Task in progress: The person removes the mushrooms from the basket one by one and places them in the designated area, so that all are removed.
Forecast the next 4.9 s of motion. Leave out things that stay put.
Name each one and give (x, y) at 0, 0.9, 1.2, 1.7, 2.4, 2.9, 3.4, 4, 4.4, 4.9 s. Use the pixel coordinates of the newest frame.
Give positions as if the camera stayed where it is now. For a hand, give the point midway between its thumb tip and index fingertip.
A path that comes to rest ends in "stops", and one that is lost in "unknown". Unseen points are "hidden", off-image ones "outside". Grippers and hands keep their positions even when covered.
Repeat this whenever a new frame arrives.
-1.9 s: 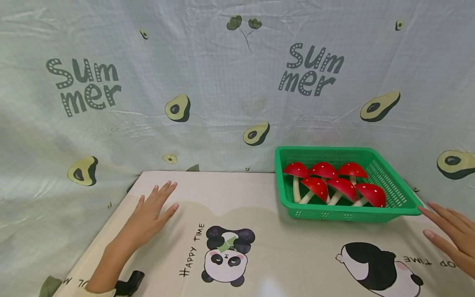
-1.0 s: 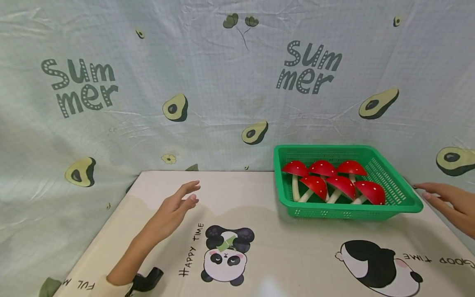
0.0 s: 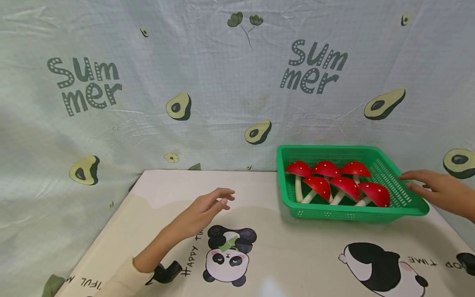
left hand: (229, 197) (259, 195) (265, 194) (269, 182) (290, 165) (306, 167) (315, 170) (321, 178) (323, 182) (319, 183)

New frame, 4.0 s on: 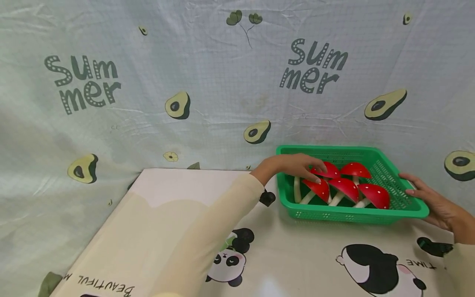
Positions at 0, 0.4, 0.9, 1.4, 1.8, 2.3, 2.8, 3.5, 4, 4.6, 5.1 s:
red-capped toy mushroom: (316, 190) (316, 190) (316, 190) (316, 190) (316, 190) (317, 191) (316, 190) (319, 174) (313, 160) (294, 169) (277, 179)
left hand: (320, 178) (322, 183) (318, 184) (322, 187) (321, 189) (319, 190) (318, 189) (320, 174) (315, 154) (298, 163) (282, 175)

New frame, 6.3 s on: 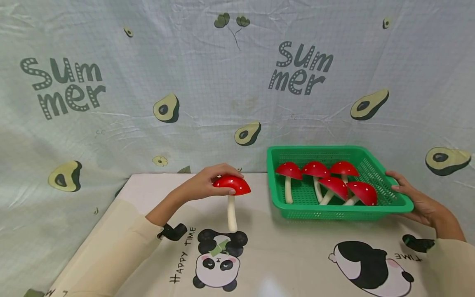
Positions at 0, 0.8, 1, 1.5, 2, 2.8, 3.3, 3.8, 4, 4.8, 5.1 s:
red-capped toy mushroom: (232, 189) (209, 188) (205, 187) (195, 184) (188, 182) (182, 177) (181, 177) (184, 178) (182, 178) stops
left hand: (235, 185) (211, 184) (206, 183) (196, 181) (189, 180) (182, 175) (182, 174) (186, 175) (183, 173) (180, 170) (180, 170)

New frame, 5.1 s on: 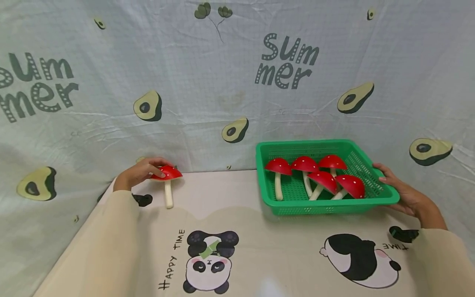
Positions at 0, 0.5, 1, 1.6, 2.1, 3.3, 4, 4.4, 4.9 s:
red-capped toy mushroom: (167, 177) (165, 176) (164, 178) (162, 178) (157, 178) stops
left hand: (166, 170) (167, 168) (166, 172) (166, 168) (172, 167) (210, 183) (241, 188) (254, 189) (265, 186)

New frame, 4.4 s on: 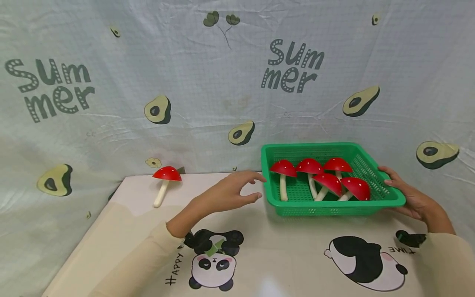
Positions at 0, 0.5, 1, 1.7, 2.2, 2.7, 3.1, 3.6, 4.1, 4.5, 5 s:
left hand: (259, 189) (270, 186) (286, 180) (302, 177) (306, 173) (313, 173) (311, 178) (325, 182) (332, 187) stops

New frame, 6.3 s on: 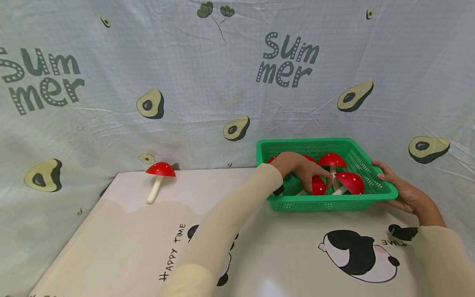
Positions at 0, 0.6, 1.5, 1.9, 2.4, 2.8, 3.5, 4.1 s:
red-capped toy mushroom: (315, 186) (309, 164) (301, 156) (291, 163) (268, 175) (247, 187) (211, 188) (205, 188)
left hand: (315, 192) (312, 166) (300, 152) (291, 160) (268, 171) (246, 183) (210, 187) (205, 186)

